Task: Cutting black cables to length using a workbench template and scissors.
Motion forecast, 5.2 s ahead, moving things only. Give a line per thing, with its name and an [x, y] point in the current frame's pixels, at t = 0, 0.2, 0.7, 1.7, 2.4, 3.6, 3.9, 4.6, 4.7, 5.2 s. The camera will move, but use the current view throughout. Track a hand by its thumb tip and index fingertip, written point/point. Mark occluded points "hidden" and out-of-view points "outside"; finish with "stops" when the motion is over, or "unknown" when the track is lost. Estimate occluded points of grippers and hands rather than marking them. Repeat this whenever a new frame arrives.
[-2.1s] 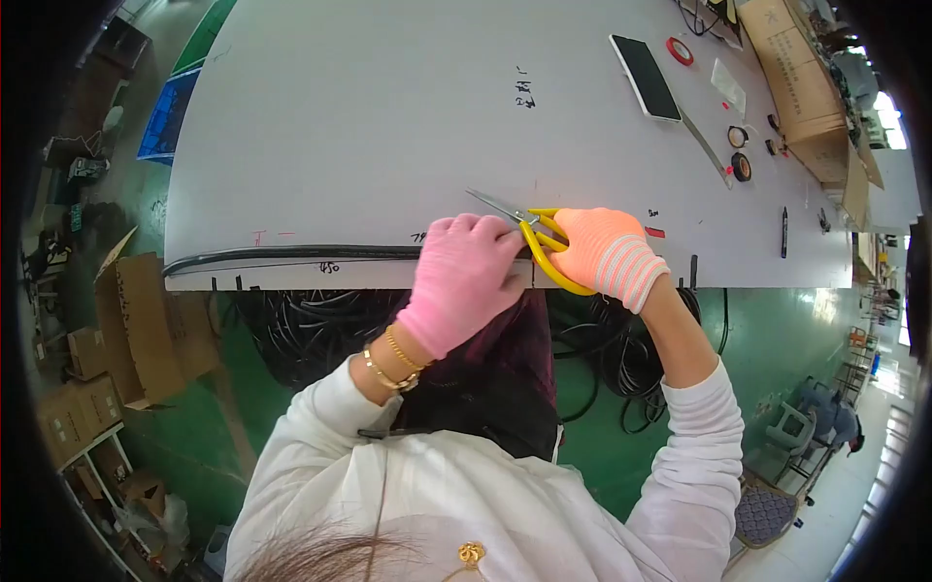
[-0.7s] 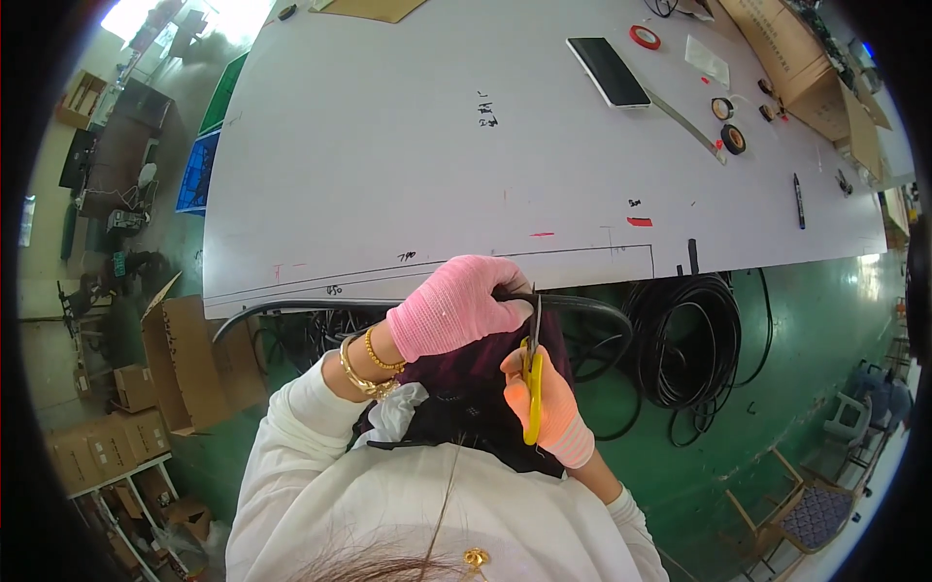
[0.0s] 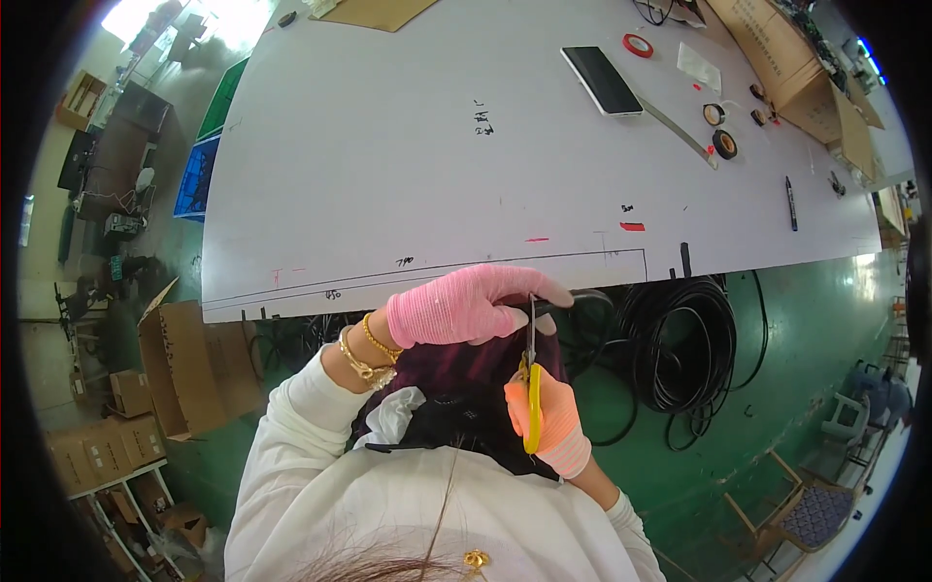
yellow-handled scissors: [532, 378] [529, 375] [546, 336] [395, 307] [377, 278] [365, 281] [475, 299] [527, 247] [523, 245] [517, 242]
long black cable: [545, 306] [538, 305] [502, 339] [297, 279] [282, 277] [287, 281] [319, 293] [368, 283] [368, 283] [377, 277]
left hand: [507, 318]/[543, 295] [503, 321]/[551, 307] [395, 334]/[421, 298] [231, 272]/[206, 267] [248, 263]/[245, 283] [251, 265]/[241, 261] [237, 275]/[223, 256] [227, 276]/[219, 262] [227, 276]/[219, 262] [230, 271]/[219, 253]
right hand: [498, 386]/[511, 393] [498, 391]/[511, 399] [529, 348]/[556, 339] [394, 318]/[399, 300] [383, 291]/[383, 275] [367, 294]/[363, 274] [463, 331]/[480, 302] [528, 268]/[558, 259] [525, 266]/[558, 255] [519, 259]/[552, 248]

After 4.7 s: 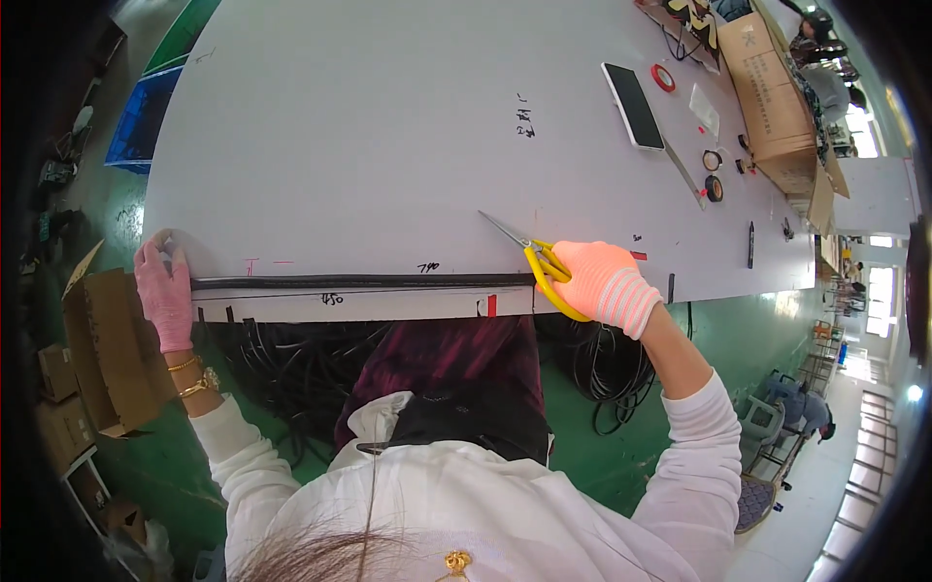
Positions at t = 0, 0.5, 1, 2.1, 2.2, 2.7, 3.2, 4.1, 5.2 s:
yellow-handled scissors: [537, 258] [533, 254] [525, 255] [535, 387] [533, 386] [531, 385] [536, 398] [566, 351] [434, 309]
long black cable: [364, 281] [374, 273] [374, 268] [541, 315] [544, 320] [549, 323] [582, 338] [523, 328] [296, 219]
left hand: [172, 253]/[163, 234] [180, 251]/[168, 226] [516, 289]/[510, 270] [542, 330]/[535, 317] [547, 334]/[540, 322] [549, 340]/[543, 328] [553, 357]/[588, 335] [382, 323]/[397, 279] [186, 265]/[161, 235]
right hand: [540, 279]/[569, 272] [537, 274]/[565, 265] [532, 272]/[550, 265] [505, 415]/[508, 389] [501, 407]/[507, 383] [511, 386]/[506, 386] [509, 406]/[515, 407] [532, 358]/[556, 346] [435, 324]/[451, 309]

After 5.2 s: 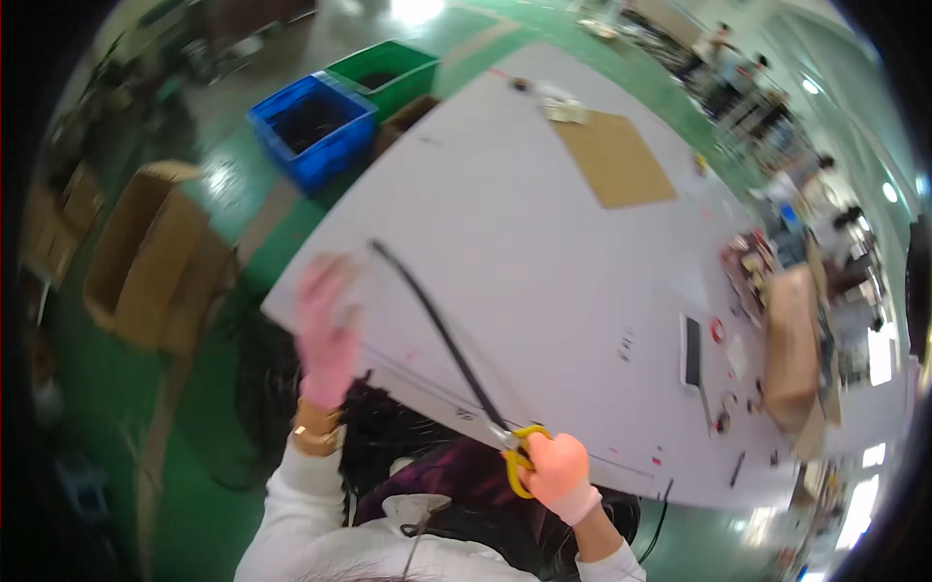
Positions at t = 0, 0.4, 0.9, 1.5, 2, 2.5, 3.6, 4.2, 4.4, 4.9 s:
yellow-handled scissors: [517, 451] [564, 450] [532, 444] [534, 435] [545, 430] [535, 436] [607, 453] [592, 449] [588, 449] [584, 441]
long black cable: [444, 335] [460, 358] [421, 341] [404, 355] [411, 363] [403, 366] [476, 413] stops
left hand: [348, 306]/[344, 266] [430, 319]/[398, 329] [383, 298]/[359, 309] [361, 314]/[341, 325] [359, 324]/[342, 330] [353, 321]/[334, 331] [325, 289]/[334, 247] [319, 284]/[331, 244] stops
right hand: [510, 461]/[532, 456] [543, 453]/[554, 447] [515, 450]/[534, 439] [519, 446]/[535, 432] [528, 441]/[542, 430] [516, 445]/[531, 430] [594, 467]/[596, 473] [585, 462]/[607, 461] [583, 462]/[605, 459] [588, 456]/[603, 455]

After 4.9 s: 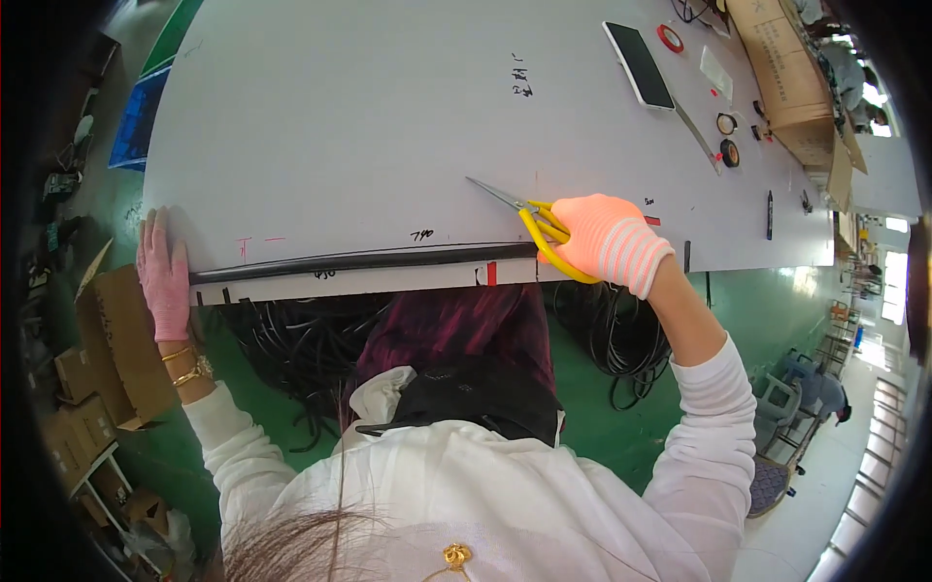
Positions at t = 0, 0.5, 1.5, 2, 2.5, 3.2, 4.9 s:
yellow-handled scissors: [536, 226] [524, 225] [560, 374] [536, 378] [537, 377] [538, 392] [644, 323]
long black cable: [371, 258] [367, 252] [387, 263] [554, 307] [552, 309] [587, 330] [205, 303]
left hand: [176, 242]/[161, 209] [517, 264]/[513, 234] [519, 270]/[513, 256] [554, 324]/[544, 321] [554, 327]/[540, 322] [558, 349]/[593, 326] unknown
right hand: [548, 244]/[573, 235] [537, 239]/[558, 234] [537, 383]/[541, 378] [521, 377]/[503, 377] [531, 363]/[506, 378] [509, 403]/[515, 398] [628, 327]/[635, 315]

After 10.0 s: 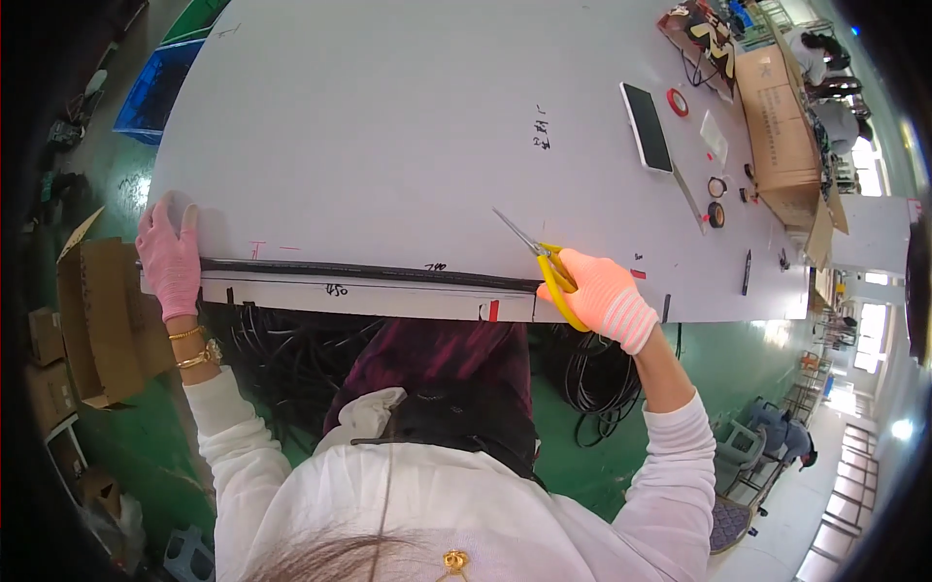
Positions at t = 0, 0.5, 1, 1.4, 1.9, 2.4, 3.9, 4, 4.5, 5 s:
yellow-handled scissors: [548, 268] [535, 273] [531, 262] [526, 261] [540, 254] [523, 401] [521, 411] [517, 409] [557, 380] [487, 359]
long black cable: [371, 271] [371, 280] [377, 273] [377, 271] [378, 273] [420, 292] [565, 354] [565, 356] [523, 361] [412, 301]
right hand: [542, 287]/[569, 277] [546, 293]/[562, 279] [543, 285]/[563, 275] [536, 279]/[556, 268] [550, 275]/[562, 266] [497, 410]/[507, 402] [492, 418]/[501, 427] [490, 419]/[499, 423] [530, 383]/[551, 377] [465, 358]/[482, 350]

